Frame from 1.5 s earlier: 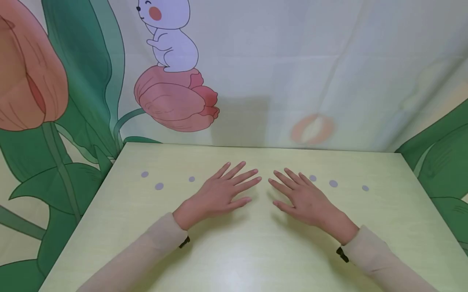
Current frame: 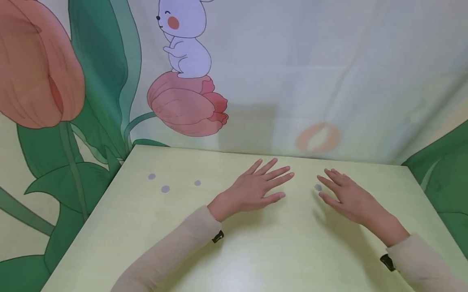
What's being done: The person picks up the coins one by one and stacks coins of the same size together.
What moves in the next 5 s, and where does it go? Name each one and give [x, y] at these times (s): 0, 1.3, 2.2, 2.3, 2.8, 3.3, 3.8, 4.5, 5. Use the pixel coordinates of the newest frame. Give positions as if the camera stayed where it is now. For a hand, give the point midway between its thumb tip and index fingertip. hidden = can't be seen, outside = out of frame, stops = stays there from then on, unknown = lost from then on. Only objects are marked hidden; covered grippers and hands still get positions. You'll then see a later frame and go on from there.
right hand: [305, 182] [330, 188] [330, 189] [331, 191] [331, 190] [329, 189] stops

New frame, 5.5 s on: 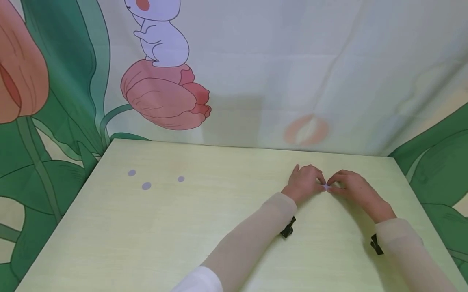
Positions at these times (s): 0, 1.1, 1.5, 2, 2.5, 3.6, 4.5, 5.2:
large pale purple coin: [326, 187] [328, 193] [327, 193] [326, 194] [326, 194] [324, 195] [320, 198] [313, 200]
left hand: [310, 182] [311, 188] [310, 187] [309, 187] [307, 187] [308, 189] [304, 192] [297, 193]
right hand: [313, 183] [313, 189] [314, 189] [315, 191] [314, 190] [311, 191] [308, 194] [302, 196]

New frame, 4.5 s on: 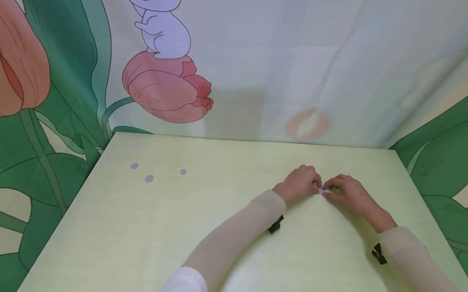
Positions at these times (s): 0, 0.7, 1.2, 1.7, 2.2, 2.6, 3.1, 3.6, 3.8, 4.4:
large pale purple coin: [321, 191] [314, 193] [313, 192] [309, 192] [303, 192] [299, 192] [291, 188] [279, 185] [274, 184] [263, 183]
left hand: [305, 185] [298, 186] [295, 186] [293, 187] [288, 186] [284, 186] [275, 182] [266, 181] [263, 180] [252, 178]
right hand: [309, 187] [303, 189] [302, 188] [298, 188] [293, 187] [290, 187] [281, 184] [271, 182] [268, 181] [258, 179]

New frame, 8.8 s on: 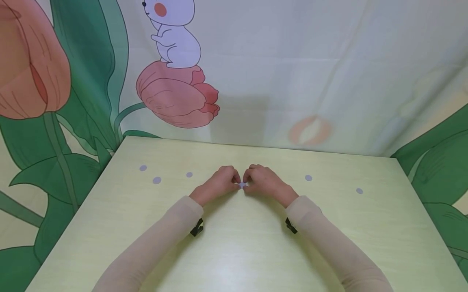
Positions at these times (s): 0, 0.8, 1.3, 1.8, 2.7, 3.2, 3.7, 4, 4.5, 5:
left hand: [234, 181] [234, 181] [234, 181] [234, 181] [182, 171] [158, 174] [159, 175] [161, 176] [163, 178] [162, 180]

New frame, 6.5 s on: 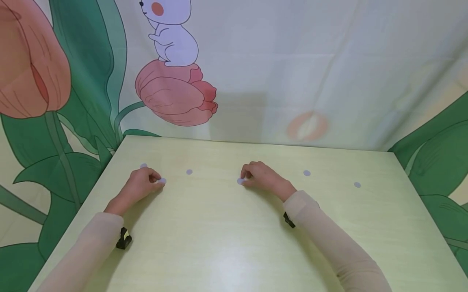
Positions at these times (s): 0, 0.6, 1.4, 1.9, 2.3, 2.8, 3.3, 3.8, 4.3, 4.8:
large pale purple coin: [162, 181] [163, 179] [171, 177] [175, 176] [176, 177] [179, 177] [187, 175] [193, 173] [199, 171] [206, 172]
left hand: [166, 178] [166, 178] [173, 174] [176, 174] [178, 175] [180, 175] [188, 173] [193, 171] [198, 170] [204, 171]

